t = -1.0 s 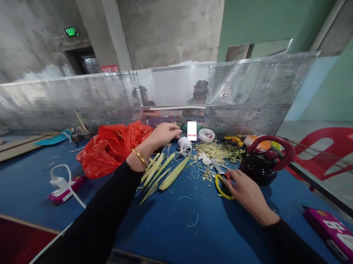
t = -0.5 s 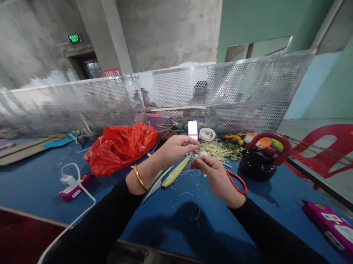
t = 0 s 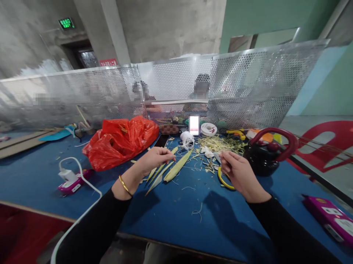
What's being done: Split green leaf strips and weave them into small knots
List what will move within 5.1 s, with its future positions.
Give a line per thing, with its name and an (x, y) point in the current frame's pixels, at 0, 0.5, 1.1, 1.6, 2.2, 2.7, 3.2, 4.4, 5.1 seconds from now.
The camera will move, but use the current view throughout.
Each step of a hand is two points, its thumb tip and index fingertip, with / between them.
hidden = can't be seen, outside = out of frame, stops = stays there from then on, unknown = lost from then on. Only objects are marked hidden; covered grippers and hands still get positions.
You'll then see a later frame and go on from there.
scissors with red and yellow handles: (223, 173) (223, 173) (224, 170) (229, 166) (236, 177) (217, 200) (214, 194) (207, 193) (208, 194)
thin white string: (196, 155) (191, 183) (190, 189) (192, 186) (192, 185) (186, 185) (183, 186) (182, 180) (185, 181)
left hand: (177, 157)/(175, 162) (165, 157)/(165, 162) (175, 159)/(174, 165) (180, 160)/(180, 164) (182, 160)/(181, 165) (180, 161)/(179, 166) (184, 169)/(181, 175) (125, 168)/(125, 170) (176, 179)/(178, 179)
right hand: (221, 151)/(220, 158) (220, 172)/(220, 173) (228, 173)/(228, 166) (228, 163)/(228, 162) (234, 182)/(226, 182) (224, 190)/(199, 203) (213, 181)/(197, 196) (207, 184)/(198, 189) (219, 182)/(199, 190)

